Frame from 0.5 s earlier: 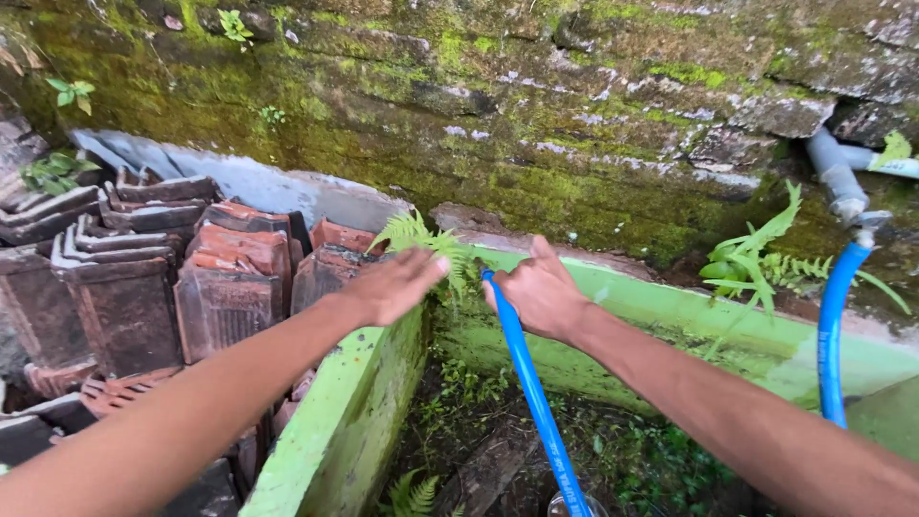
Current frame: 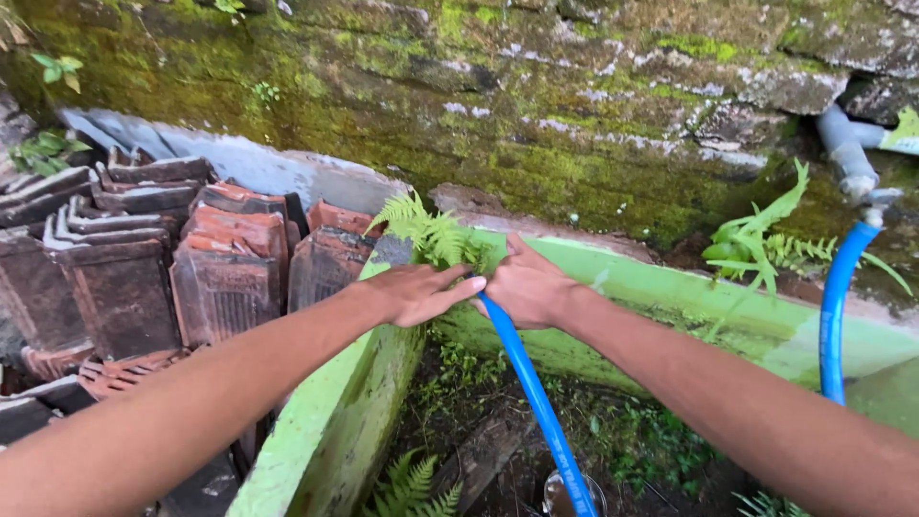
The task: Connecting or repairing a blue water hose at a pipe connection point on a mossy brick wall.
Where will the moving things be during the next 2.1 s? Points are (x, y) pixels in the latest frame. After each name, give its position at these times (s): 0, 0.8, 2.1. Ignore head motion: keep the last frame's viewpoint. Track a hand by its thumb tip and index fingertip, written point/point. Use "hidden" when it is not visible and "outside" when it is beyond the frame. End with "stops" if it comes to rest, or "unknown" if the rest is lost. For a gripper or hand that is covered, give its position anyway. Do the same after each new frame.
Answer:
blue water hose: (531, 388) (556, 406) (619, 421)
left hand: (482, 284)/(462, 262) (506, 315)/(489, 291) (534, 315)/(521, 284)
right hand: (479, 305)/(508, 305) (506, 322)/(537, 322) (584, 326)/(628, 328)

